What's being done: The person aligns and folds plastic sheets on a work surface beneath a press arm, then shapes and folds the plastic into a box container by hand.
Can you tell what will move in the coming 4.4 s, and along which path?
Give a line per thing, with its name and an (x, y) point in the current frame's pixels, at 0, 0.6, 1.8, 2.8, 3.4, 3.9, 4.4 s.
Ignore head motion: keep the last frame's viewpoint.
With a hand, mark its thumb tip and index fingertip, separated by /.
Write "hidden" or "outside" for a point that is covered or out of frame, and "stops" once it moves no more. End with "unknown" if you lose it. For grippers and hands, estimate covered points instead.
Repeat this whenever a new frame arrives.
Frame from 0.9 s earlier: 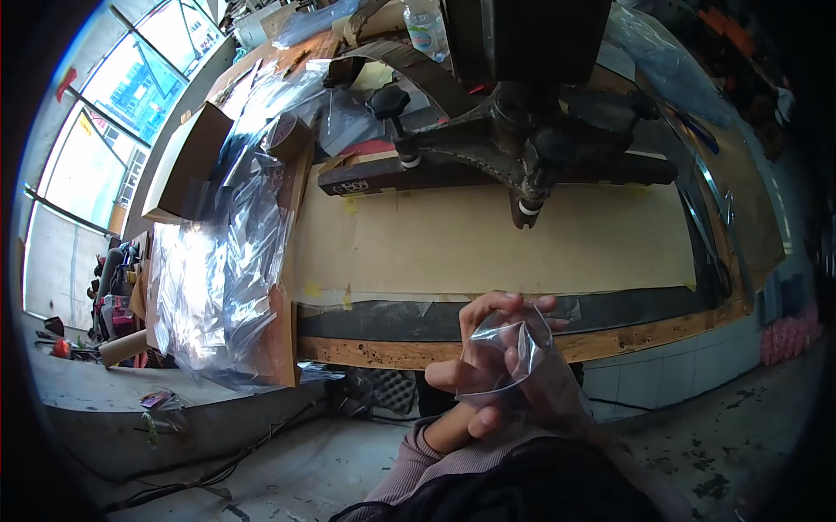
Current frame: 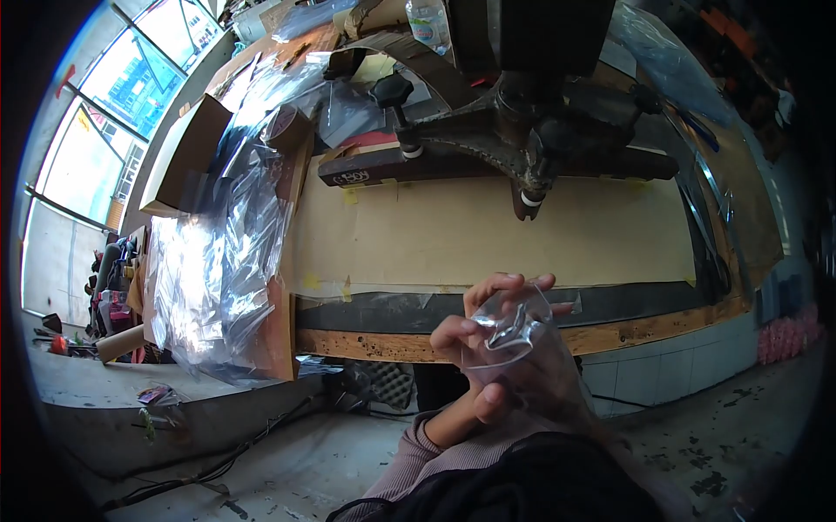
clear plastic box sleeve: (522, 347) (472, 342) (528, 274) (520, 299) (612, 260) (653, 248) (651, 243)
left hand: (502, 409)/(463, 315) (388, 315)/(390, 252) (334, 278)/(381, 236) (416, 193)/(448, 170) (557, 410)/(542, 416) (579, 381)/(590, 372) (582, 379)/(594, 370)
right hand: (487, 370)/(479, 346) (493, 378)/(469, 345) (654, 346)/(646, 326) (520, 351)/(505, 311) (597, 358)/(616, 285) (671, 281)/(682, 216) (659, 245)/(667, 186)

